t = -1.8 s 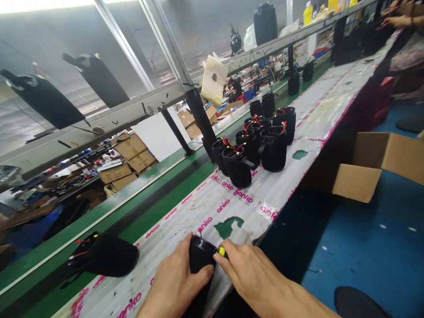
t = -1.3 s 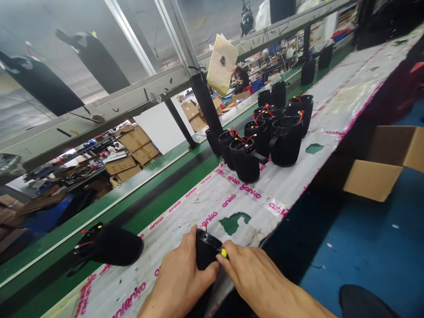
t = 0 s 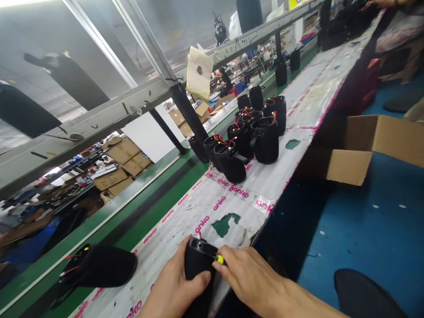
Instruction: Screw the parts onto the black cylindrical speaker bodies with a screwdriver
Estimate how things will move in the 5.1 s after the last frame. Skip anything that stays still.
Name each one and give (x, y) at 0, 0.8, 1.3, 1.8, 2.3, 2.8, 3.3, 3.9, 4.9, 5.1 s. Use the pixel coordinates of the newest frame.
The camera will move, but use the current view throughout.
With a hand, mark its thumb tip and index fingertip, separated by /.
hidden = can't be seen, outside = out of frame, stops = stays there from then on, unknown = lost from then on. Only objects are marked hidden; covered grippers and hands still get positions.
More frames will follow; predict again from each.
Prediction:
yellow and black utility knife: (221, 259) (221, 257) (220, 258) (226, 253) (218, 256) (217, 257) (217, 255) (214, 253) (213, 247) (214, 246)
black cylindrical speaker body: (198, 274) (202, 275) (203, 272) (199, 280) (199, 268) (199, 268) (198, 266) (195, 267) (186, 276) (185, 278)
left hand: (203, 268)/(193, 235) (207, 274)/(193, 237) (208, 273)/(193, 237) (205, 264)/(202, 245) (203, 265)/(188, 234) (203, 266)/(188, 234) (202, 263)/(187, 234) (199, 266)/(190, 234) (194, 263)/(191, 235) (194, 264)/(190, 236)
right hand: (218, 259)/(219, 262) (219, 263)/(223, 268) (222, 260)/(223, 261) (220, 253)/(221, 259) (215, 260)/(219, 266) (214, 260)/(218, 265) (215, 258)/(217, 263) (215, 255)/(215, 257) (206, 247)/(209, 256) (207, 246)/(212, 256)

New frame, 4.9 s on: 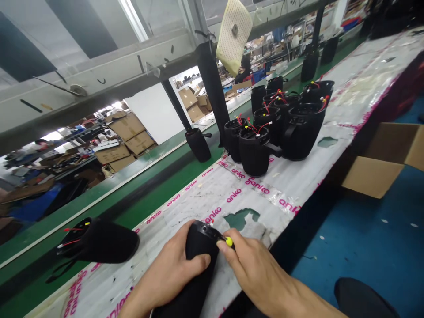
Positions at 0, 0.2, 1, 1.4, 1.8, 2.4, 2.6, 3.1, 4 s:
yellow and black utility knife: (229, 241) (231, 241) (225, 247) (218, 241) (217, 239) (243, 235) (236, 248) (232, 252) (228, 249)
black cylindrical speaker body: (195, 268) (195, 270) (195, 267) (191, 264) (192, 262) (194, 269) (203, 258) (199, 269) (203, 258)
left hand: (206, 255)/(202, 224) (206, 256)/(201, 224) (205, 253)/(199, 224) (203, 250)/(199, 223) (202, 247)/(202, 223) (206, 252)/(197, 222) (210, 257)/(196, 218) (210, 253)/(196, 219) (210, 251)/(196, 219)
right hand: (221, 241)/(223, 249) (223, 239)/(226, 250) (222, 247)/(225, 254) (218, 241)/(220, 246) (218, 240)/(219, 245) (235, 235)/(232, 243) (232, 251)/(231, 255) (231, 256)/(233, 261) (233, 252)/(231, 250)

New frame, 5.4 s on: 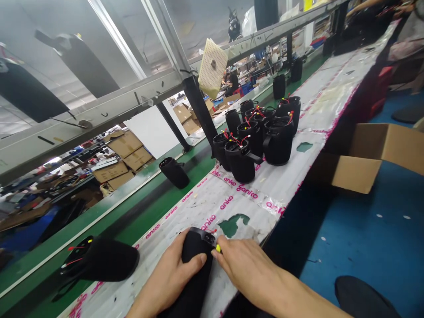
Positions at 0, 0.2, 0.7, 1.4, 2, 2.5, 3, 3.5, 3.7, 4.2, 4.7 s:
yellow and black utility knife: (219, 247) (219, 249) (221, 247) (189, 272) (171, 251) (195, 251) (183, 267) (183, 268) (184, 270) (183, 268) (217, 251)
black cylindrical speaker body: (195, 270) (195, 270) (200, 265) (156, 273) (144, 291) (164, 287) (166, 289) (168, 289) (168, 287) (164, 291) (159, 283)
left hand: (201, 253)/(197, 229) (202, 255)/(197, 229) (206, 255)/(195, 229) (160, 262)/(135, 235) (144, 293)/(100, 258) (154, 269)/(151, 234) (157, 273)/(151, 239) (161, 271)/(153, 240) (166, 271)/(153, 240) (162, 271)/(153, 241) (147, 257)/(138, 239)
right hand: (216, 251)/(219, 253) (218, 252)/(221, 252) (224, 252)/(223, 251) (185, 275)/(186, 273) (163, 259)/(154, 251) (191, 258)/(188, 251) (187, 270)/(182, 267) (185, 267)/(183, 268) (195, 263)/(187, 273) (196, 266)/(183, 260) (217, 255)/(213, 247)

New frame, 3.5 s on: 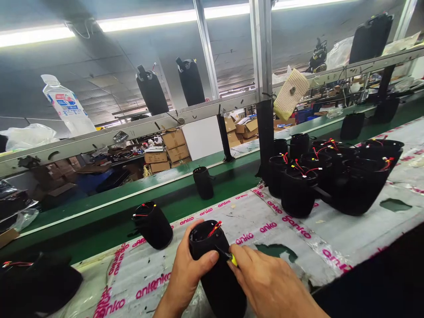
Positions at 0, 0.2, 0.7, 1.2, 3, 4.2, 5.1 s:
yellow and black utility knife: (233, 260) (233, 262) (230, 261) (260, 264) hidden (265, 259) (265, 266)
black cylindrical speaker body: (218, 269) (218, 269) (215, 268) (208, 258) (181, 214) stops
black cylindrical speaker body: (203, 182) (203, 182) (203, 182) (203, 182) (217, 196) (227, 261) (230, 264)
left hand: (216, 251)/(204, 223) (219, 254)/(204, 224) (218, 251)/(205, 224) (206, 234)/(192, 217) (216, 191)/(211, 187) (249, 241)/(229, 215) (252, 249)/(232, 221)
right hand: (238, 260)/(232, 261) (245, 262)/(235, 266) (242, 265)/(230, 253) (261, 268)/(255, 258) unknown

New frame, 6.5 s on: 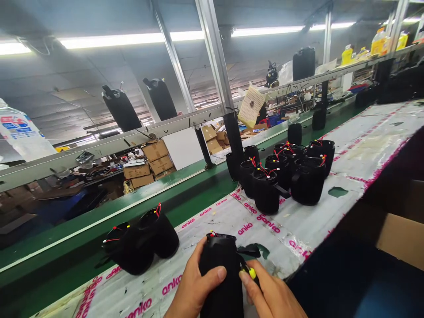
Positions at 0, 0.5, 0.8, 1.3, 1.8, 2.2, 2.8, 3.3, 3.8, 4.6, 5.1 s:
yellow and black utility knife: (243, 281) (251, 284) (250, 287) (251, 292) (245, 288) (252, 272) (242, 279) (244, 282) (242, 277) (245, 279) (249, 283)
black cylindrical speaker body: (221, 276) (227, 282) (226, 281) (228, 284) (227, 281) (225, 275) (224, 280) (227, 282) (224, 280) (226, 287) (230, 287)
left hand: (223, 266)/(214, 236) (226, 295)/(221, 244) (227, 290)/(221, 243) (229, 290)/(220, 244) (229, 287)/(218, 243) (226, 278)/(218, 241) (228, 283)/(216, 242) (229, 285)/(217, 244) (228, 288)/(216, 242) (230, 295)/(216, 247) (232, 293)/(216, 248)

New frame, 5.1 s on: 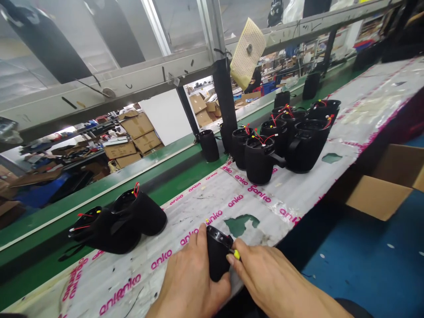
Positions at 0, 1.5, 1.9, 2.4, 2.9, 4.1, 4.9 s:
yellow and black utility knife: (237, 254) (239, 253) (236, 249) (244, 260) (249, 252) (236, 252) (231, 245)
black cylindrical speaker body: (217, 261) (220, 263) (220, 261) (217, 267) (214, 253) (215, 254) (213, 249)
left hand: (220, 267)/(203, 224) (222, 274)/(204, 225) (223, 271)/(205, 225) (220, 278)/(207, 232) (216, 263)/(202, 219) (216, 262)/(204, 221) (216, 255)/(200, 219)
right hand: (234, 256)/(234, 260) (238, 257)/(237, 261) (240, 255)/(237, 259) (239, 261)/(238, 265) (244, 255)/(244, 262) (235, 249)/(235, 258) (232, 245)/(231, 247)

